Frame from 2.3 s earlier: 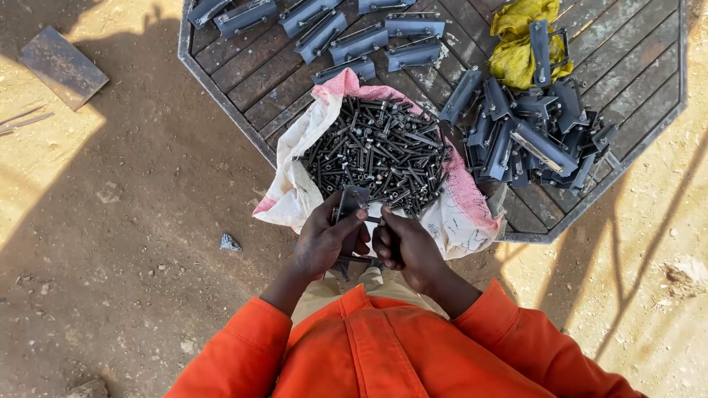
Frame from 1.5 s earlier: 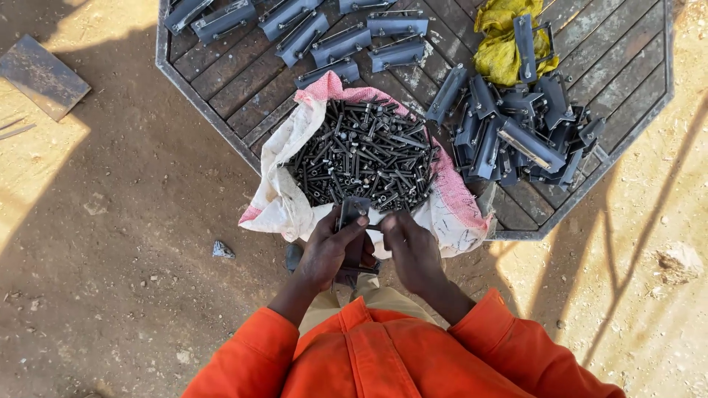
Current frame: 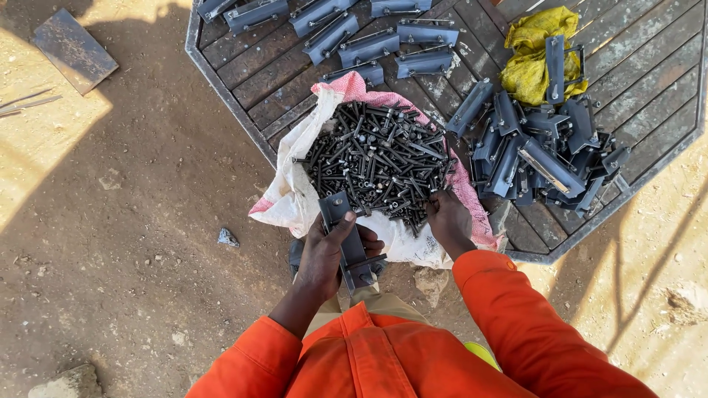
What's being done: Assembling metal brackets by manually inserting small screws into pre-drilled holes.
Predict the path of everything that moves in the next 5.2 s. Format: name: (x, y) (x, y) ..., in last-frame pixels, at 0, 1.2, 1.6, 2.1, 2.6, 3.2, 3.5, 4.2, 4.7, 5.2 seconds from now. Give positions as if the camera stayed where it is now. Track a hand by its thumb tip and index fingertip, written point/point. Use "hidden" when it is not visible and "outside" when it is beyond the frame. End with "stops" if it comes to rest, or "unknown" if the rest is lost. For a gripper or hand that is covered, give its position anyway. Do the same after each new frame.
grey metal bracket with bolts: (347, 241) (325, 214) (312, 206) (304, 185) (304, 178) (301, 176) (309, 188) (327, 220) (312, 229) (270, 232)
small steel nut: hidden (368, 237) (354, 230) (348, 213) (344, 210) (333, 210) (341, 220) (349, 246) (341, 251) (303, 244)
left hand: (350, 217)/(355, 212) (335, 189)/(341, 185) (321, 177)/(328, 176) (316, 158)/(323, 156) (319, 147)/(327, 149) (318, 148)/(324, 152) (330, 161)/(335, 166) (345, 197)/(348, 196) (322, 204)/(325, 204) (273, 204)/(279, 204)
right hand: (426, 206)/(432, 201) (369, 246)/(368, 235) (354, 232)/(353, 238) (346, 214)/(350, 203) (337, 212)/(341, 202) (338, 201)/(334, 220) (345, 214)/(340, 239) (350, 238)/(350, 263) (372, 236)/(372, 239) (368, 197)/(377, 195)

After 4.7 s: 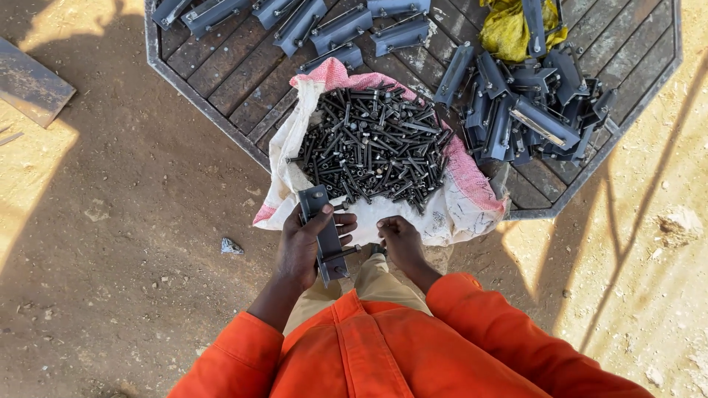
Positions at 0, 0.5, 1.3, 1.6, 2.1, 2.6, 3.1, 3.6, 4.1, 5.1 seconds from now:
grey metal bracket with bolts: (324, 233) (283, 243) (260, 226) (269, 216) (280, 193) (298, 200) (307, 197) (308, 200) (314, 206) (321, 213)
small steel nut: (357, 249) (318, 250) (296, 232) (304, 225) hidden hidden hidden hidden hidden hidden
small steel nut: hidden hidden hidden hidden (337, 191) (317, 187) hidden hidden hidden hidden
left hand: (330, 207)/(331, 205) (281, 216)/(285, 213) (254, 194)/(264, 193) (271, 182)/(270, 184) (293, 189)/(281, 191) (310, 204)/(288, 188) (316, 209)/(291, 181) (319, 213)/(293, 184) (323, 213)/(299, 185) (328, 219)/(308, 191)
right hand: (380, 225)/(380, 228) (368, 187)/(376, 182) (345, 214)/(334, 214) (335, 224)/(323, 231) (341, 196)/(336, 186) (316, 195)/(316, 179) (331, 179)/(324, 200) (334, 179)/(322, 206) (341, 186)/(328, 221) (357, 187)/(341, 231)

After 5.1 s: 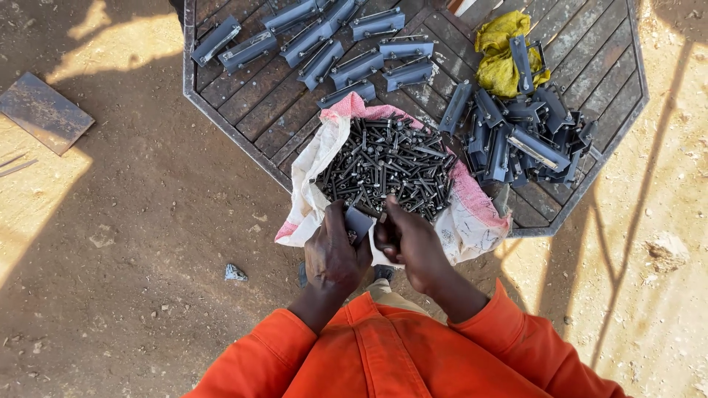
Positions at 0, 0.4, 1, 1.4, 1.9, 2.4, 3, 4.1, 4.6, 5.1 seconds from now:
grey metal bracket with bolts: (357, 223) (358, 223) (361, 225) (355, 219) (306, 200) (306, 199) (311, 201) (311, 198) (320, 201) (326, 202)
small steel nut: hidden hidden hidden (378, 216) (318, 184) (321, 187) (329, 190) (326, 185) (340, 189) (348, 207)
left hand: (364, 229)/(346, 203) (366, 232)/(346, 203) (368, 228)/(351, 203) (361, 224)/(344, 200) (321, 189)/(313, 191) (326, 188)/(315, 195) (326, 197)/(314, 201) (321, 192)/(309, 199) (329, 195)/(317, 198) (352, 186)/(335, 185)
right hand: (394, 197)/(381, 237) (394, 193)/(377, 236) (396, 199)/(380, 235) (386, 224)/(379, 219) (392, 230)/(383, 223) (368, 247)/(363, 237) (361, 254)/(364, 243) (362, 251)/(360, 248) (367, 248)/(364, 252) (388, 213)/(378, 260)

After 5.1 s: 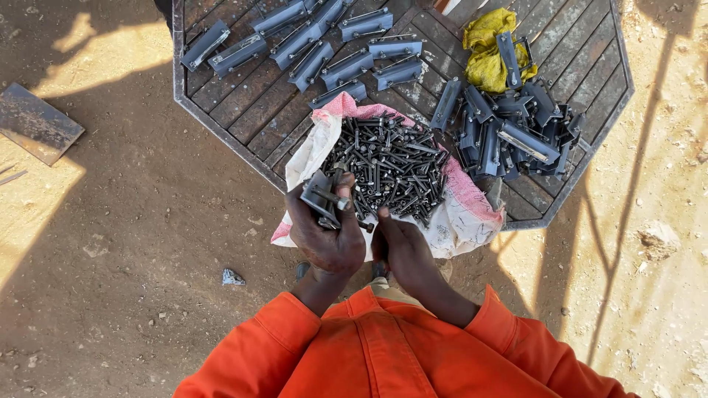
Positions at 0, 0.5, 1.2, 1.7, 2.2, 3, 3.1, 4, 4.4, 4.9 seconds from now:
grey metal bracket with bolts: (321, 199) (323, 194) (330, 181) (341, 180) (355, 169) (475, 102) (490, 91) (476, 101) stops
small steel nut: (343, 203) (345, 203) (349, 186) (362, 186) (373, 168) hidden hidden hidden hidden hidden
left hand: (346, 183)/(329, 182) (348, 180)/(335, 176) (356, 167)/(343, 163) (365, 165)/(353, 161) (379, 159)/(368, 155) (493, 117)/(478, 97) (500, 105)/(489, 77) (465, 150)/(453, 135) (402, 139)/(387, 134) (329, 84)/(324, 82)
right hand: (382, 209)/(375, 257) (384, 203)/(377, 252) (385, 213)/(391, 219) (398, 197)/(393, 241) (416, 200)/(410, 203) (510, 203)/(505, 212) (525, 203)/(519, 211) (490, 153)/(483, 162) (425, 133)/(422, 143) (371, 120)/(370, 132)

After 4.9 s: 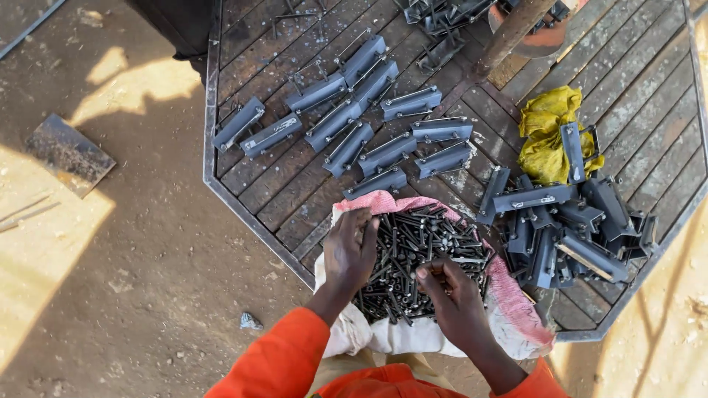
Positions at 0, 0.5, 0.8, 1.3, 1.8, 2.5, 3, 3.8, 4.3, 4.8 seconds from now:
grey metal bracket with bolts: (387, 154) (387, 154) (405, 145) (381, 168) (381, 301) outside outside (296, 397) (307, 394) outside
left hand: (374, 222)/(368, 212) (394, 157)/(391, 143) (392, 160)/(393, 131) (373, 151)/(362, 150) (376, 266)/(379, 276) (345, 380)/(359, 390) (307, 371)/(316, 382) (297, 361)/(302, 371) (308, 355)/(312, 366) (303, 361)/(310, 371)
right hand: (420, 274)/(418, 283) (426, 302)/(422, 308) (429, 305)/(423, 310) (415, 294)/(411, 301) (431, 342)/(432, 342) (405, 315)/(406, 315) (390, 313)/(401, 326) (411, 315)/(412, 318) (409, 317)/(400, 319) (395, 293)/(384, 308)

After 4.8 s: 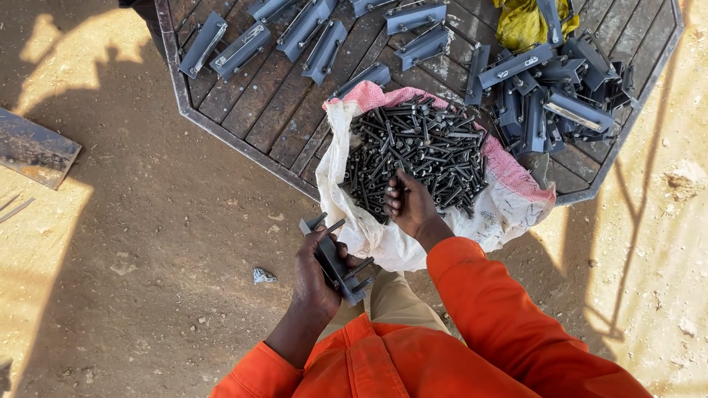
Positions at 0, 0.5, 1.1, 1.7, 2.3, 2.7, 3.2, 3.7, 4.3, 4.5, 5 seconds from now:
grey metal bracket with bolts: (333, 261) (330, 264) (331, 259) (316, 265) (318, 256) (319, 259) (336, 240) (375, 225) (411, 206) (415, 196) (416, 200)
left hand: (326, 227)/(334, 238) (322, 232)/(330, 243) (325, 228)/(332, 237) (307, 235)/(316, 244) (315, 224)/(323, 232) (314, 229)/(321, 236) (336, 212)/(345, 215) (390, 198)/(388, 199) (430, 175)/(425, 182) (436, 177)/(428, 184) (439, 180)/(431, 181)
right hand: (400, 170)/(392, 186) (393, 180)/(379, 178) (388, 189)/(381, 188) (368, 197)/(370, 190) (373, 193)/(377, 192) (374, 198)/(375, 196) (381, 204)/(377, 199) (417, 193)/(402, 185) (449, 173)/(435, 170) (453, 162)/(453, 193) (462, 161)/(453, 212)

